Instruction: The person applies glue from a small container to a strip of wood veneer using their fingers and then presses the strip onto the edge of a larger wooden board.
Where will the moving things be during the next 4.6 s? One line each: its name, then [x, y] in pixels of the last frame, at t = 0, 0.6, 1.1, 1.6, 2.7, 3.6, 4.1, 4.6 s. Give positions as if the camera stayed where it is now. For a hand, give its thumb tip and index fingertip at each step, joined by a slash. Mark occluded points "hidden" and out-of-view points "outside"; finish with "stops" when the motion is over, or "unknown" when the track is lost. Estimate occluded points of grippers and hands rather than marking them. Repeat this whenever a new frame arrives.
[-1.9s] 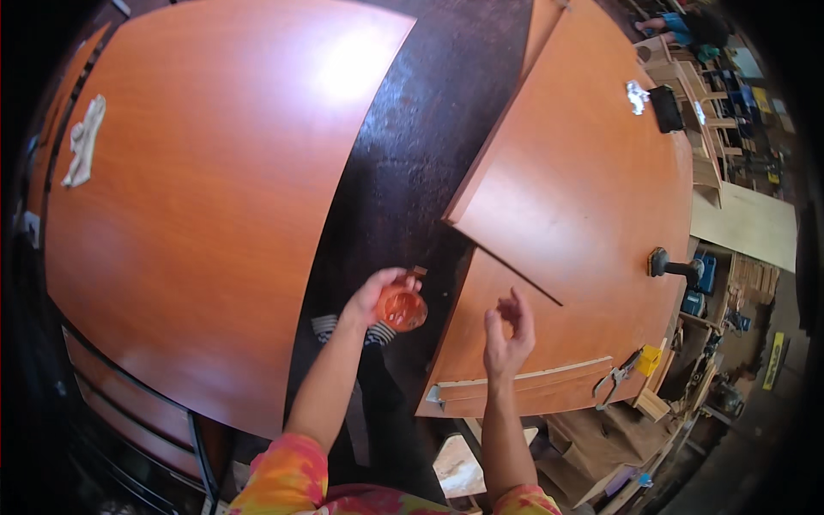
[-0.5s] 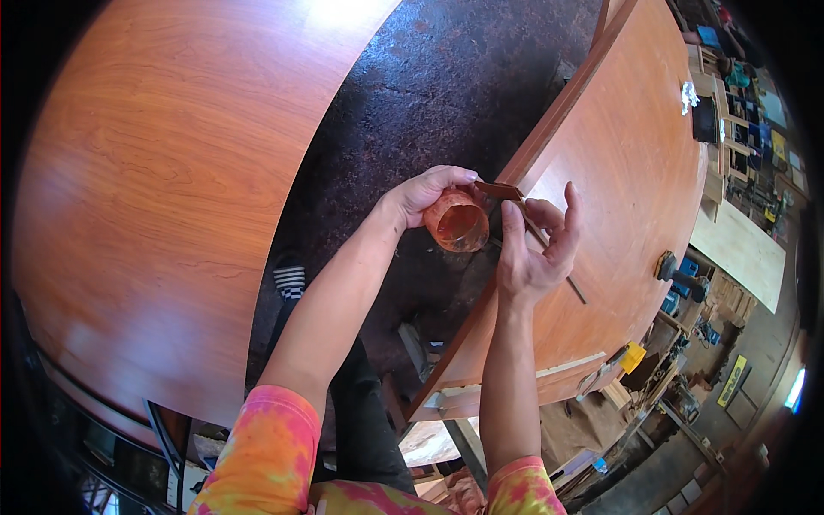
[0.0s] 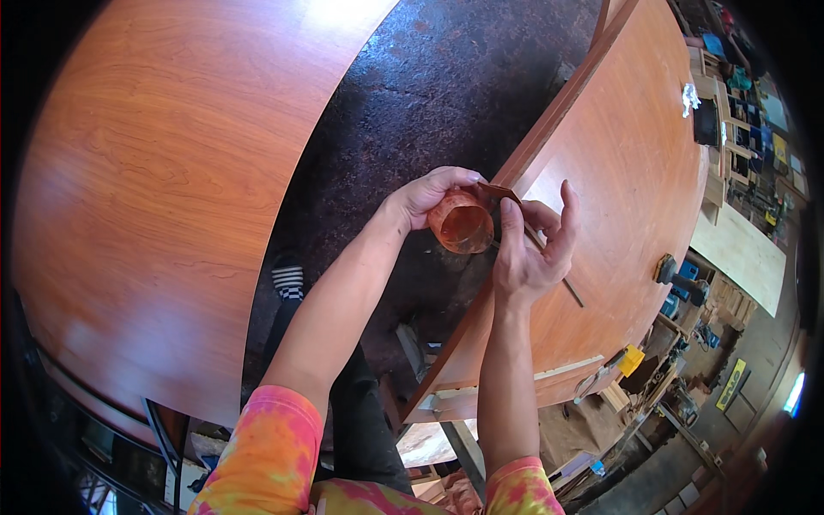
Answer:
small orange glue container: [461, 223] [462, 221] [466, 236] [448, 231] [373, 86] outside outside [675, 54]
left hand: [474, 171]/[487, 188] [474, 169]/[487, 187] [490, 188]/[504, 188] [473, 184]/[478, 175] [458, 10]/[458, 50] unknown
right hand: [506, 200]/[567, 180] [510, 196]/[568, 177] [510, 195]/[568, 178] [517, 194]/[575, 175] [577, 345]/[587, 335] [637, 138]/[631, 161] unknown

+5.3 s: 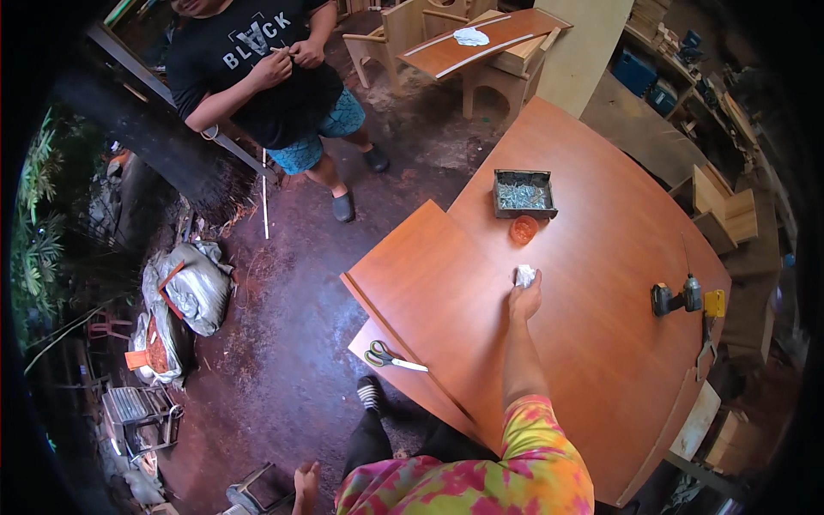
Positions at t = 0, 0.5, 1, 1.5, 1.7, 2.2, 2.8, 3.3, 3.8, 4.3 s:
crumpled white rag: [524, 276] [326, 397] [287, 415] [270, 410] [278, 410] [265, 405] [253, 393] [256, 401] [268, 386] [257, 384]
left hand: [315, 460]/[316, 463] [310, 369]/[338, 362] [276, 404]/[290, 396] [249, 387]/[261, 370] [241, 384]/[265, 378] [249, 393]/[255, 388] [236, 415]/[249, 388] [209, 403]/[233, 377] [207, 420]/[239, 389] [195, 414]/[236, 387]
right hand: [515, 279]/[541, 268] [331, 420]/[337, 382] [287, 441]/[276, 425] [275, 439]/[268, 429] [292, 427]/[287, 415] [290, 422]/[302, 402] [264, 407]/[264, 398] [257, 411]/[259, 399] [271, 397]/[277, 384] [265, 395]/[272, 379]

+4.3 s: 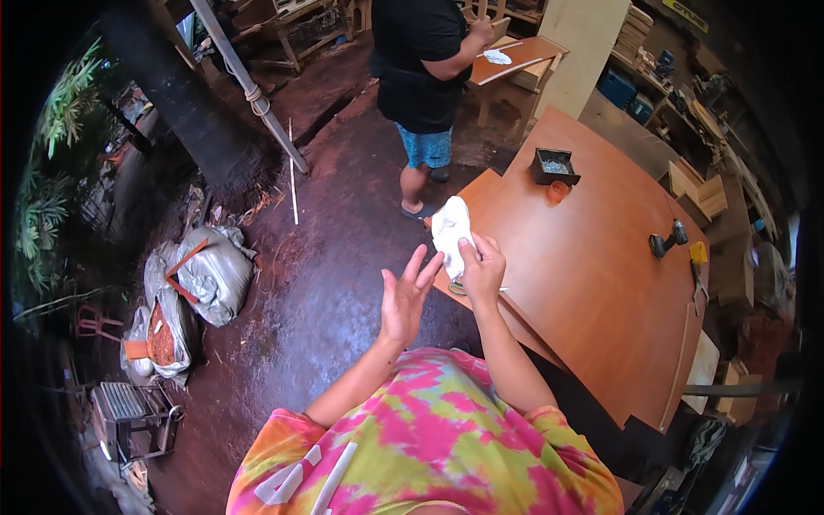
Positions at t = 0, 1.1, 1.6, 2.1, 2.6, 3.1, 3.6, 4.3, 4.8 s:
crumpled white rag: [452, 233] [457, 242] [450, 246] [435, 254] [407, 229] [405, 238] [397, 262] [406, 254] [407, 263]
left hand: [381, 266]/[422, 244] [395, 276]/[447, 258] [395, 274]/[451, 267] [367, 255]/[424, 244] [404, 274]/[400, 246] [389, 259]/[399, 245] [389, 272]/[393, 260] [394, 280]/[398, 266] [404, 289]/[413, 283]
right hand: [461, 241]/[464, 229] [467, 247]/[468, 235] [463, 262]/[466, 246] [435, 279]/[437, 266] [416, 246]/[419, 236] [408, 258]/[408, 245] [402, 291]/[395, 277] [410, 286]/[422, 279] [413, 292]/[414, 292]

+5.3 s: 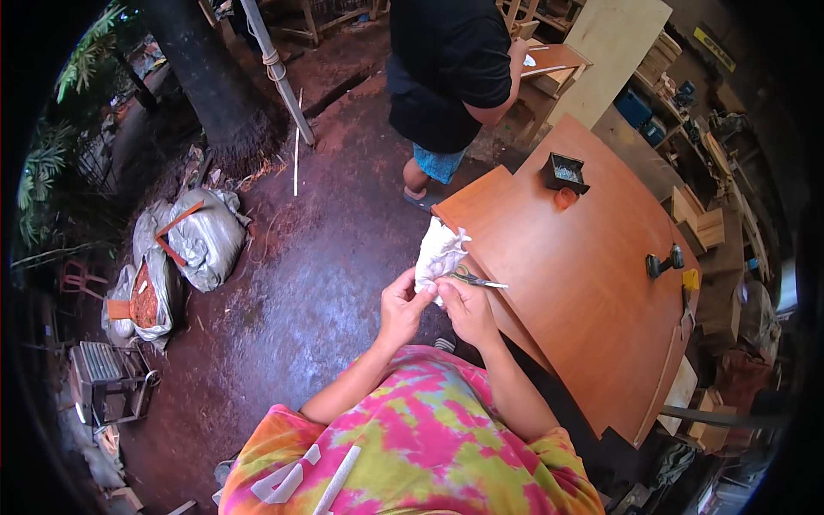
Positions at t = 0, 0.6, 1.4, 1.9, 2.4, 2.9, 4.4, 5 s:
crumpled white rag: [439, 255] [450, 250] [451, 234] [449, 237] [467, 233] [474, 235] [494, 250] [519, 248]
left hand: [434, 281]/[435, 270] [437, 273]/[435, 260] [442, 253]/[451, 245] [439, 253]/[447, 242] [456, 250]/[462, 239] [464, 257]/[470, 250] [488, 262]/[494, 258] [515, 255]/[520, 251]
right hand: [441, 281]/[436, 281] [444, 310]/[435, 273] [463, 297]/[463, 263] [448, 304]/[446, 270] [473, 311]/[458, 274] [469, 308]/[473, 266] [489, 299]/[506, 262] [508, 300]/[533, 254]

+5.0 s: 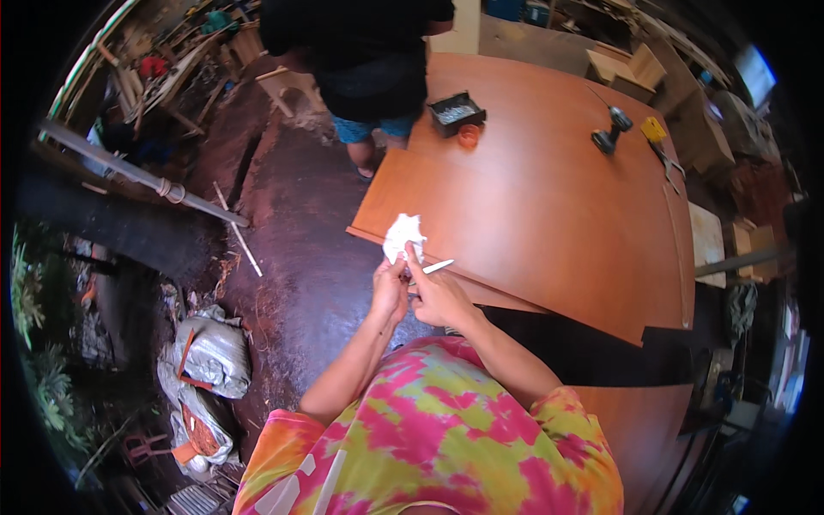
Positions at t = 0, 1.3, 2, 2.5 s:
crumpled white rag: [404, 239] [476, 239] [471, 235] [465, 318]
left hand: [402, 250]/[409, 241] [476, 250]/[484, 251] [462, 239]/[473, 237] [466, 313]/[465, 308]
right hand: [421, 296]/[415, 240] [472, 283]/[491, 237] [491, 298]/[483, 262] [478, 306]/[466, 286]

